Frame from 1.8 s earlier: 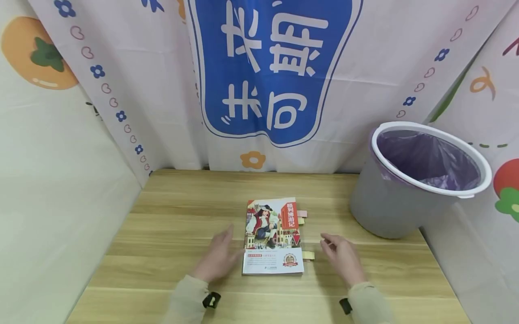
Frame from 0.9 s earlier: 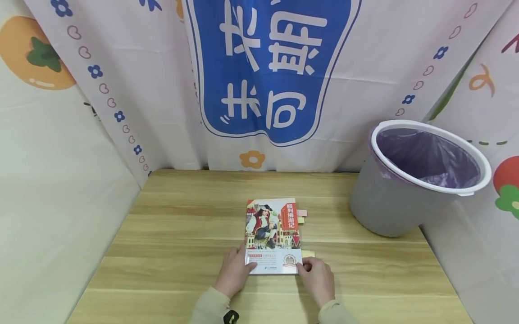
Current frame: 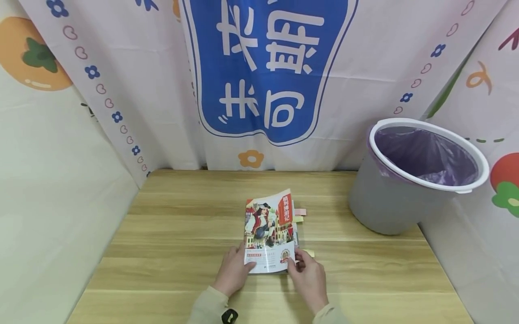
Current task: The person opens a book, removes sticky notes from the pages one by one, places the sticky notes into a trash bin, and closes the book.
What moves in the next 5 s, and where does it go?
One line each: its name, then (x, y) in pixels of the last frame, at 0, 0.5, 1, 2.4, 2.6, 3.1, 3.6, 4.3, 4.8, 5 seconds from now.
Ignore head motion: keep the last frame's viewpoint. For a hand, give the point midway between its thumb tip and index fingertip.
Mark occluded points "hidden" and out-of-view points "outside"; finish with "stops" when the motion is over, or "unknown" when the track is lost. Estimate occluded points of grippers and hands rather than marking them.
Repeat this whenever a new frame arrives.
illustrated paperback book: (271, 233) (267, 233) (265, 235) (248, 237) stops
left hand: (243, 251) (241, 251) (210, 223) (200, 223) (202, 224) (208, 225) (220, 232) (246, 247) (252, 252) (252, 253)
right hand: (283, 255) (268, 250) (247, 243) (227, 269) (227, 269) (227, 269) (231, 265) (266, 248) (261, 249) (262, 247)

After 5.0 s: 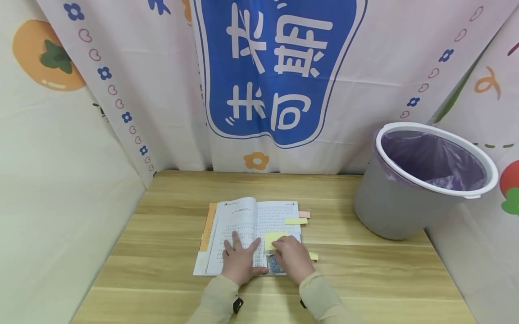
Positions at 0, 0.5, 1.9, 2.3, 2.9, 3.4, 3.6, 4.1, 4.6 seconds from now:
square yellow sticky note: (277, 241) (275, 237) (288, 227) (301, 219) (337, 189) (410, 151) (438, 143) (443, 155) hidden
right hand: (267, 249) (269, 244) (286, 226) (302, 219) (344, 194) (422, 155) (450, 146) (452, 157) (425, 165)

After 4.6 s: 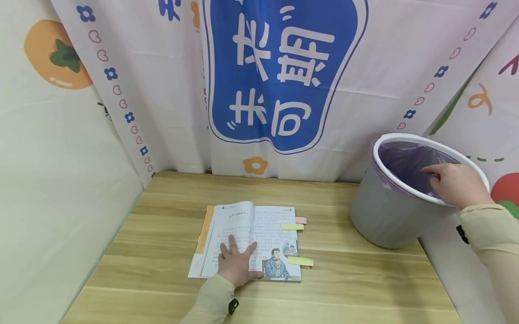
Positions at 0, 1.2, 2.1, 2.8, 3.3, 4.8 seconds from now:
right hand: (420, 174) (378, 183) (302, 260) (293, 261) (293, 261) (297, 256)

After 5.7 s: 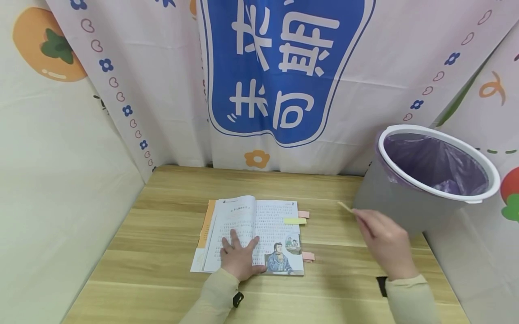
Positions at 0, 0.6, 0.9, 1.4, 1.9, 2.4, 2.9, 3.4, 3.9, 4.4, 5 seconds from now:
narrow yellow sticky tab: (346, 207) (424, 163) (433, 155) (433, 154) (423, 155) hidden hidden hidden hidden hidden hidden
right hand: (348, 214) (431, 168) (441, 158) (439, 157) (426, 159) (416, 165) (420, 152) (384, 158) (328, 198) (306, 225) (302, 224)

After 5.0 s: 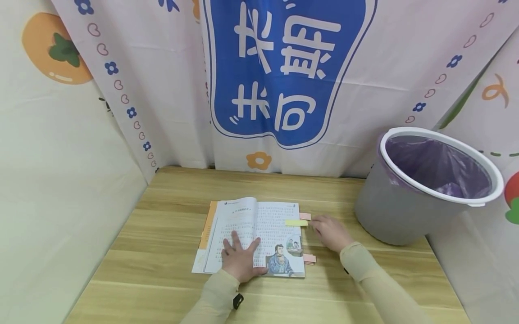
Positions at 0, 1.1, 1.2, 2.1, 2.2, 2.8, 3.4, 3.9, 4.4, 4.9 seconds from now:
narrow yellow sticky tab: (297, 222) (289, 222) (289, 222) (288, 223) (289, 223) (289, 221) (297, 207) (347, 168) (434, 143) (440, 151)
right hand: (303, 226) (290, 223) (289, 223) (289, 222) (289, 221) (292, 220) (301, 206) (355, 169) (443, 150) (447, 159)

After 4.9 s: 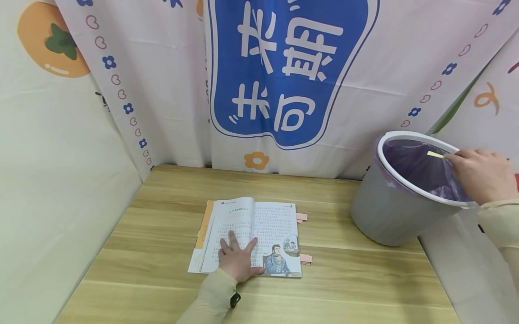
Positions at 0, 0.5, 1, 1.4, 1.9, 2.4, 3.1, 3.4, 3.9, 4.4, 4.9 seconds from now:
narrow yellow sticky tab: (435, 155) (426, 153) (414, 168) hidden hidden hidden hidden hidden hidden hidden hidden
right hand: (442, 162) (430, 159) (418, 167) (423, 160) (422, 151) (366, 197) (312, 255) (304, 260) (299, 256) (292, 258) (292, 256)

